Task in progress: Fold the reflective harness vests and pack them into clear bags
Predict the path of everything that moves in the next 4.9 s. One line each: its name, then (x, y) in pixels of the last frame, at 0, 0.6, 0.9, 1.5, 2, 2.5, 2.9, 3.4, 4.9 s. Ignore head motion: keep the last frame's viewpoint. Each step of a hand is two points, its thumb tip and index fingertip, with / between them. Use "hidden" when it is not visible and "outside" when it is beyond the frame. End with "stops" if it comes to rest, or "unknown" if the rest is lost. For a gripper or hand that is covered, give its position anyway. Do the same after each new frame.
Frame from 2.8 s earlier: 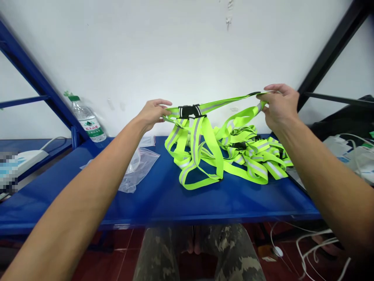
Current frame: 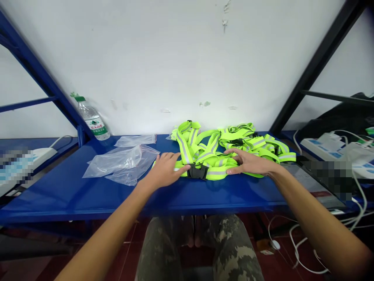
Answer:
left hand: (188, 166)/(181, 156) (186, 164)/(184, 153) (216, 183)/(213, 159) (214, 174)/(207, 157) (210, 172)/(204, 164) (207, 171)/(205, 165) (198, 172)/(203, 164) (197, 173)/(199, 171) (186, 183)/(183, 179)
right hand: (227, 172)/(222, 156) (229, 172)/(235, 172) (229, 171)/(230, 168) (234, 164)/(234, 161) (203, 168)/(207, 155) (213, 167)/(203, 157) (215, 169)/(206, 163) (217, 174)/(206, 164) (197, 179)/(193, 168)

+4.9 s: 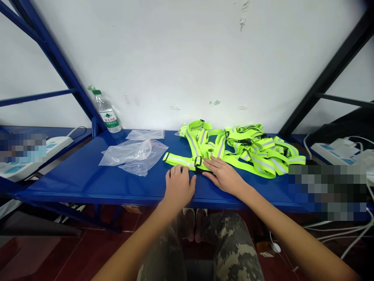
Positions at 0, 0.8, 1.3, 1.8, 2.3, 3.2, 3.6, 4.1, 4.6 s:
left hand: (194, 177)/(190, 173) (205, 165)/(209, 155) (213, 174)/(214, 170) (212, 179)/(208, 170) (212, 183)/(205, 167) (206, 172)/(206, 163) (205, 174)/(209, 156) (202, 170)/(207, 158) (200, 162)/(201, 154)
right hand: (204, 174)/(200, 164) (208, 172)/(201, 167) (218, 172)/(213, 167) (215, 181)/(208, 169) (214, 172)/(205, 165) (214, 169)/(205, 164) (216, 165)/(208, 161) (211, 170)/(205, 160) (209, 164)/(202, 155)

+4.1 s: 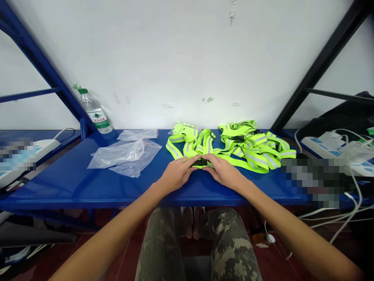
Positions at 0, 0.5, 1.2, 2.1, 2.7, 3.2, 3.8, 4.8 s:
left hand: (197, 169)/(201, 156) (194, 160)/(195, 153) (191, 154)/(188, 151) (214, 175)/(202, 145) (197, 160)/(192, 151) (193, 161)/(192, 152) (201, 162)/(201, 156) (199, 166)/(194, 160)
right hand: (205, 168)/(199, 159) (203, 162)/(196, 153) (202, 158)/(202, 145) (203, 151)/(196, 145) (218, 152)/(219, 154) (209, 155)/(205, 148) (210, 158)/(204, 154) (202, 166)/(199, 158)

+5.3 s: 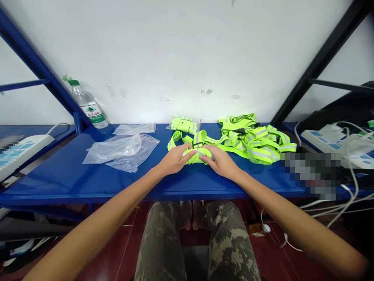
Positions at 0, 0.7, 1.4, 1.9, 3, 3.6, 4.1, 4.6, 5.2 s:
left hand: (196, 151)/(192, 154) (187, 143)/(185, 147) (190, 148)/(190, 146) (196, 155)/(193, 156) (193, 143)/(191, 146) (188, 137)/(187, 145) (186, 138)/(184, 147) (186, 139)/(183, 135) (199, 156)/(192, 144)
right hand: (200, 158)/(199, 150) (201, 149)/(202, 152) (193, 169)/(193, 156) (195, 166)/(193, 155) (194, 150)/(195, 149) (194, 146)/(192, 139) (207, 147)/(205, 143) (189, 161)/(188, 146) (190, 153)/(189, 144)

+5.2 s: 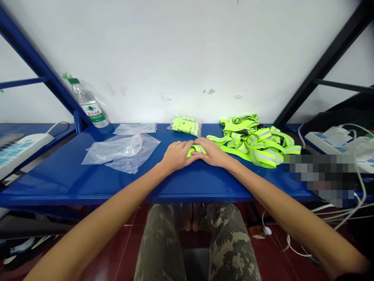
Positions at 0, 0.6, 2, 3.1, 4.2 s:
neon yellow reflective harness vest: (196, 150) (194, 144) (193, 147) hidden (199, 138)
clear plastic zip bag: (121, 148) (121, 148) (121, 148) (113, 150) (157, 138)
left hand: (201, 157)/(194, 145) (194, 136)/(190, 138) (191, 135)/(191, 138) (146, 141)/(147, 128) (183, 134)/(181, 131)
right hand: (192, 154)/(191, 145) (191, 147)/(191, 137) (186, 154)/(188, 139) unknown

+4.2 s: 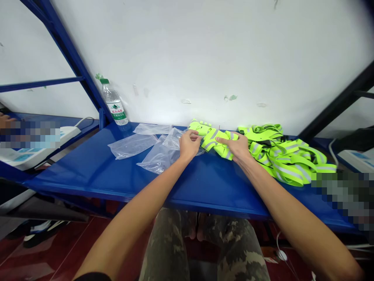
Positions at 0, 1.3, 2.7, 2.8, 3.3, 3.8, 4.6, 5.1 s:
neon yellow reflective harness vest: (219, 144) (222, 142) (209, 147) (209, 148) (212, 145) (209, 140) (209, 139) (205, 136)
clear plastic zip bag: (178, 140) (201, 122) (188, 134) (188, 134) (196, 136) (206, 135) (209, 137) (206, 134)
left hand: (201, 138)/(199, 135) (209, 145)/(209, 135) (207, 140)/(206, 136) (208, 141)/(208, 136) (219, 160)/(218, 141) (211, 153)/(207, 140) (205, 150)/(205, 144) (199, 148)/(202, 148)
right hand: (215, 139)/(222, 134) (219, 138)/(227, 134) (209, 143)/(209, 144) (210, 142)/(209, 144) (219, 137)/(218, 136) (213, 145)/(216, 136) (218, 147)/(220, 144) (217, 147)/(219, 145)

